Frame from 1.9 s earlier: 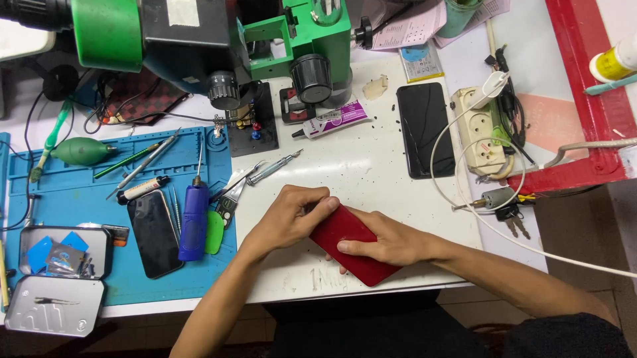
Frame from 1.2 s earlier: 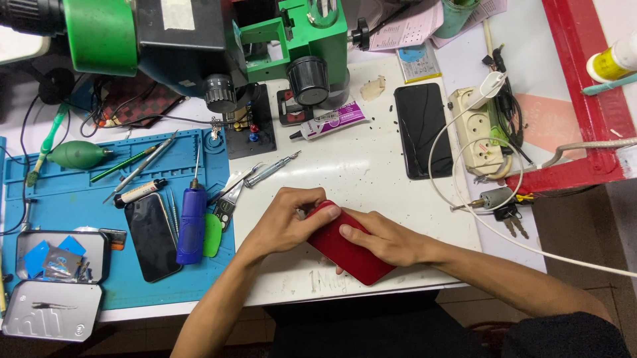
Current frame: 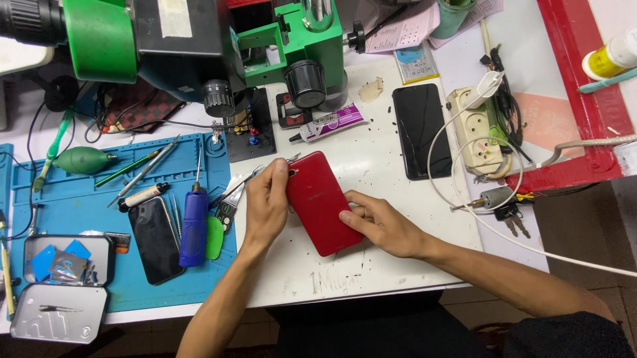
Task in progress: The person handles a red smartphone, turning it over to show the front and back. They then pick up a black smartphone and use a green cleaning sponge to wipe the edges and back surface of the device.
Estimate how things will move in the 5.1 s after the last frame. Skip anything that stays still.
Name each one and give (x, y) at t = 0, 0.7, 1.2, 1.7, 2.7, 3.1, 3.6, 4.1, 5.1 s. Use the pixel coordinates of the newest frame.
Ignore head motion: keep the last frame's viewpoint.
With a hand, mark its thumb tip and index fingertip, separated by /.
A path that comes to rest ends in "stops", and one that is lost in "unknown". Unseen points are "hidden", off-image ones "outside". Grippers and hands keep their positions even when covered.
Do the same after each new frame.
red smartphone: (322, 204) (339, 168) (354, 156) (347, 150) (351, 153) (348, 152) (362, 181) (351, 164) (337, 199)
left hand: (281, 163)/(299, 184) (322, 181)/(324, 193) (331, 188)/(331, 197) (335, 182)/(333, 197) (316, 178)/(330, 203) (317, 179)/(323, 193) (354, 227)/(334, 243) (339, 205)/(332, 213) (333, 193)/(322, 193)
right hand: (340, 211)/(326, 210) (349, 185)/(337, 176) (356, 183)/(350, 165) (344, 200)/(340, 209) (343, 205)/(370, 241) (364, 171)/(347, 165) (349, 213)/(347, 157) (377, 165)/(342, 153) (347, 215)/(336, 175)

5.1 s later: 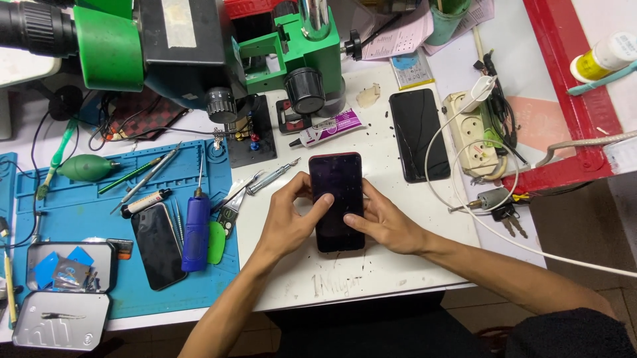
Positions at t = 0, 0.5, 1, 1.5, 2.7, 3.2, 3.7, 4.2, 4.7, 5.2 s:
red smartphone: (337, 202) (336, 203) (337, 201) (335, 202) (330, 208) stops
left hand: (334, 196)/(323, 196) (335, 197)/(329, 191) (334, 199)/(327, 192) (334, 192)/(325, 193) (323, 205)/(324, 199) (322, 205)/(323, 201) (329, 207)/(327, 195) (327, 208)/(327, 194) (329, 202)/(328, 192) (324, 196)/(326, 188)
right hand: (348, 218)/(336, 178) (346, 217)/(333, 186) (347, 212)/(336, 184) (341, 216)/(329, 185) (336, 221)/(327, 198) (337, 218)/(328, 198) stops

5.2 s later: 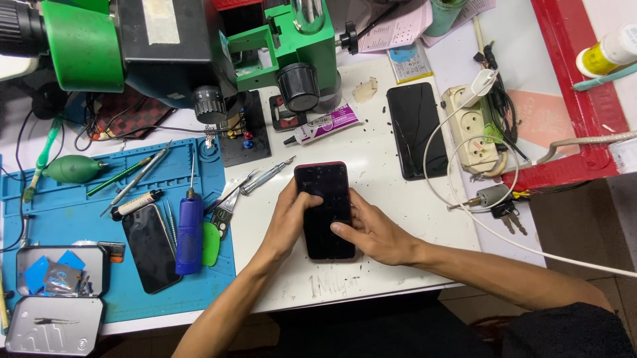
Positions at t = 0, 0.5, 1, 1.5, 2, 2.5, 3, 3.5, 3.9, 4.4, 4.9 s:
red smartphone: (324, 211) (322, 216) (322, 217) (323, 218) (327, 219) (327, 216) (330, 209) (330, 208) (330, 209) (326, 223) (325, 225)
left hand: (320, 198)/(322, 188) (302, 192)/(307, 199) (300, 193)/(307, 200) (304, 192)/(307, 199) (299, 176)/(312, 184) (298, 177)/(311, 168) (299, 182)/(308, 155) (301, 184)/(308, 155) (311, 186)/(313, 155) (323, 190)/(316, 180) (310, 186)/(317, 185)
right hand: (334, 220)/(322, 194) (331, 228)/(321, 205) (330, 228)/(320, 210) (330, 228)/(321, 213) (330, 227)/(318, 203) (333, 228)/(318, 196) (338, 223)/(325, 194) (337, 218)/(325, 192) (336, 218)/(326, 189) (333, 232)/(321, 213) (331, 232)/(319, 214)

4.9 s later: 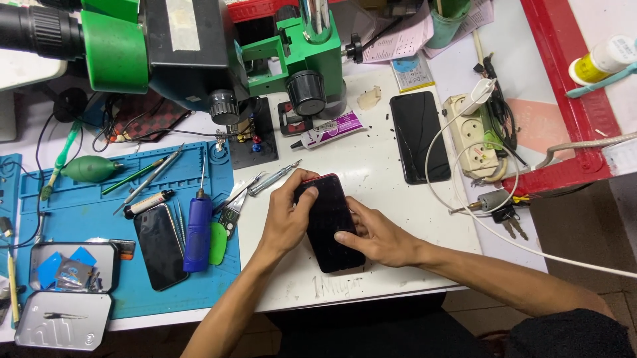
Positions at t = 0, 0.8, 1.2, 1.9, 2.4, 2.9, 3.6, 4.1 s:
left hand: (315, 186)/(322, 185) (312, 198)/(321, 195) (309, 204)/(321, 196) (311, 200)/(321, 197) (312, 199)/(322, 197) (312, 195)/(321, 196) (318, 197)/(320, 203) (314, 200)/(315, 207)
right hand: (335, 230)/(324, 212) (332, 239)/(322, 224) (333, 238)/(321, 222) (331, 238)/(321, 223) (331, 239)/(322, 224) (331, 239)/(320, 223) (331, 240)/(322, 223) (330, 245)/(321, 229)

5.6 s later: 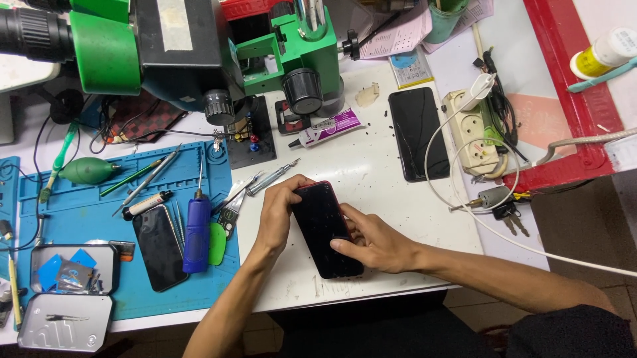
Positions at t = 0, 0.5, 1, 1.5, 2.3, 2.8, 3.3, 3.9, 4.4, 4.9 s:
red smartphone: (326, 230) (326, 230) (326, 230) (326, 230) (329, 226) (331, 216) (321, 221) stops
left hand: (301, 197)/(322, 194) (302, 195)/(321, 196) (304, 198)/(320, 198) (301, 199)/(319, 198) (302, 182)/(323, 177) (339, 208)/(314, 154) (329, 212)/(310, 178) (321, 214)/(308, 180) stops
right hand: (330, 241)/(321, 223) (331, 241)/(322, 225) (331, 242)/(323, 225) (331, 241)/(322, 225) (333, 231)/(321, 210) (336, 225)/(325, 202) (328, 254)/(314, 214) (332, 247)/(317, 201) stops

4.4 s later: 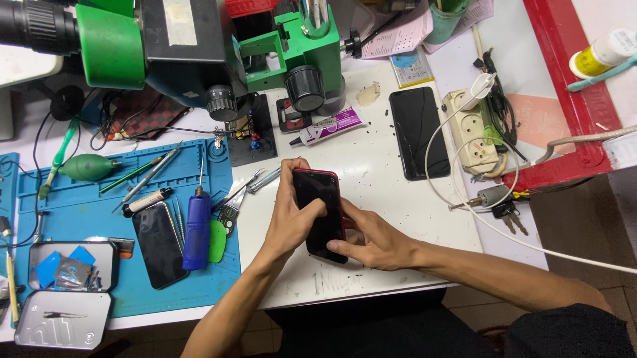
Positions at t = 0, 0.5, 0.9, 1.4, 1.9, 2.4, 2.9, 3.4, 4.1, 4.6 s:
red smartphone: (320, 216) (320, 216) (323, 213) (323, 212) (326, 204) stops
left hand: (324, 209)/(310, 175) (324, 211)/(310, 174) (326, 212)/(315, 171) (327, 212)/(316, 169) (328, 217)/(325, 177) stops
right hand: (333, 244)/(319, 197) (332, 244)/(316, 199) (336, 239)/(320, 195) (335, 240)/(320, 192) (333, 238)/(325, 185) stops

